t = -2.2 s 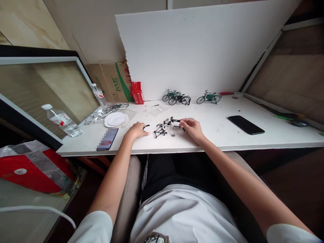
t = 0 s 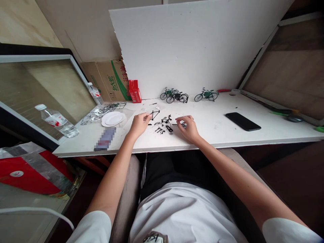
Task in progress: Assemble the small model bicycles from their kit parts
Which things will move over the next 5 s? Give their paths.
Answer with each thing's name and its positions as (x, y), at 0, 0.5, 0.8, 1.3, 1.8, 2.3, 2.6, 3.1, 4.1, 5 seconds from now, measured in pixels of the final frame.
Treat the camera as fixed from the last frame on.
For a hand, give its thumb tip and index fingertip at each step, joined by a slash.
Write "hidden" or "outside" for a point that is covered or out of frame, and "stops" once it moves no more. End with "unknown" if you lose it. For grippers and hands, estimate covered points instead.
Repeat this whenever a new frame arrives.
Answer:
black model bicycle frame: (154, 115) (163, 121) (164, 122) (156, 120) (162, 116) (164, 119) (160, 116) (160, 117) stops
black model bicycle front fork: (175, 124) (175, 124) (175, 124) (175, 124) (177, 125) (175, 117) (173, 115) (175, 113) stops
left hand: (151, 116)/(152, 119) (166, 120)/(165, 122) (166, 122)/(165, 123) (159, 117)/(157, 121) (159, 112)/(160, 122) (160, 113)/(163, 115) (156, 112)/(160, 111) (157, 113)/(161, 113) stops
right hand: (178, 122)/(175, 121) (171, 126)/(171, 129) (173, 124)/(174, 129) (183, 118)/(180, 117) (182, 125)/(182, 124) (179, 120)/(180, 120) (177, 117)/(178, 117) (178, 116)/(179, 116) stops

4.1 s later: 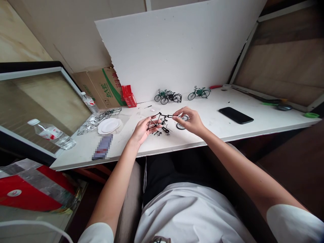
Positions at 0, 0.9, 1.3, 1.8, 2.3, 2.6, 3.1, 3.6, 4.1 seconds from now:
black model bicycle frame: (155, 121) (156, 121) (156, 121) (157, 120) (161, 122) (162, 123) (161, 128) (163, 127) (160, 122)
black model bicycle front fork: (169, 116) (170, 115) (169, 116) (170, 115) (167, 119) (171, 126) (168, 130) hidden hidden
left hand: (151, 117)/(156, 117) (153, 117)/(157, 118) (152, 118)/(157, 117) (154, 117)/(157, 118) (158, 119)/(162, 121) (161, 122)/(163, 124) (159, 119)/(164, 122) (173, 127)/(171, 120) (168, 123)/(166, 119)
right hand: (172, 117)/(174, 117) (172, 116)/(174, 116) (173, 116)/(174, 116) (173, 116)/(175, 116) (168, 123)/(169, 121) (170, 120)/(169, 118) (170, 124)/(170, 126) (171, 118)/(171, 122) (168, 120)/(169, 123)

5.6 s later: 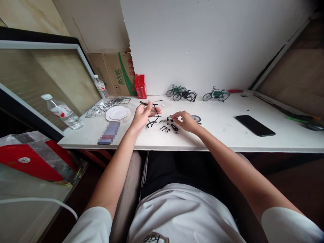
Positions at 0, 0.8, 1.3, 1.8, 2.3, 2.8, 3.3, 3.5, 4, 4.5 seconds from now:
black model bicycle frame: (152, 108) (151, 108) (153, 107) (163, 110) (170, 109) (174, 114) (172, 117) (170, 117) (171, 119) (171, 116)
left hand: (153, 99)/(154, 105) (156, 100)/(154, 105) (158, 101)/(157, 106) (166, 102)/(167, 108) (172, 102)/(171, 104) (177, 103)/(177, 109) (174, 103)/(179, 114) (172, 102)/(179, 114) (176, 104)/(183, 117) (176, 106)/(185, 111)
right hand: (175, 119)/(171, 120) (183, 112)/(181, 103) (187, 113)/(184, 112) (184, 110)/(182, 113) (185, 110)/(183, 106) (188, 111)/(182, 107) (187, 114)/(175, 112) (186, 116)/(172, 114) (186, 117)/(175, 120) (184, 118)/(179, 122)

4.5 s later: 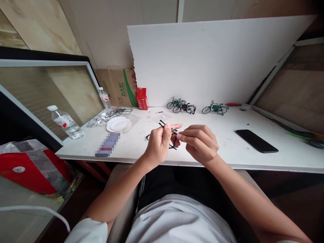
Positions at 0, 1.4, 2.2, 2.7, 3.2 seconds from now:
black model bicycle frame: (169, 132) (171, 125) (170, 135) stops
left hand: (173, 123)/(183, 127) (173, 122)/(174, 120) (165, 117)/(168, 129) (167, 117)/(162, 136) (166, 117)/(162, 135)
right hand: (181, 135)/(176, 138) (182, 126)/(182, 121) (180, 132)/(183, 134) (177, 134)/(182, 137) (177, 134)/(180, 137)

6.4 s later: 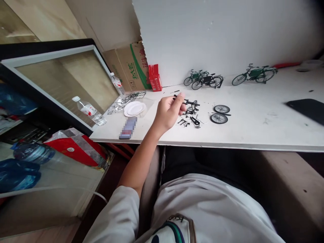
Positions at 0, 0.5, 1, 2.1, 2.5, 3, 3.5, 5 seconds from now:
black model bicycle frame: (188, 105) (189, 104) (191, 103) (196, 99) (182, 92) (180, 89) (184, 90) (187, 93)
left hand: (189, 89)/(184, 109) (189, 89)/(184, 109) (191, 91)/(190, 106) (208, 115)/(202, 110) (196, 104)/(191, 100) (195, 101)/(190, 98) (200, 103)/(194, 99) (199, 107)/(197, 104)

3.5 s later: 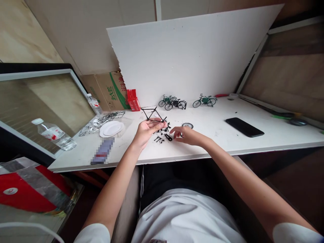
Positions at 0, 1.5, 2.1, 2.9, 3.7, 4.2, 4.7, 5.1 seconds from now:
black model bicycle frame: (151, 114) (154, 116) (148, 114) (137, 129) (138, 132) stops
left hand: (164, 123)/(161, 120) (165, 126)/(164, 124) (159, 122)/(158, 121) (142, 135)/(137, 135) (158, 133)/(162, 128) (158, 134)/(161, 133) (159, 131)/(160, 129) (163, 131)/(164, 129)
right hand: (175, 139)/(170, 136) (173, 130)/(171, 132) (173, 128)/(172, 132) (175, 130)/(173, 130) (176, 130)/(173, 130) (175, 130)/(172, 130) (176, 137)/(176, 141) (176, 136)/(176, 139)

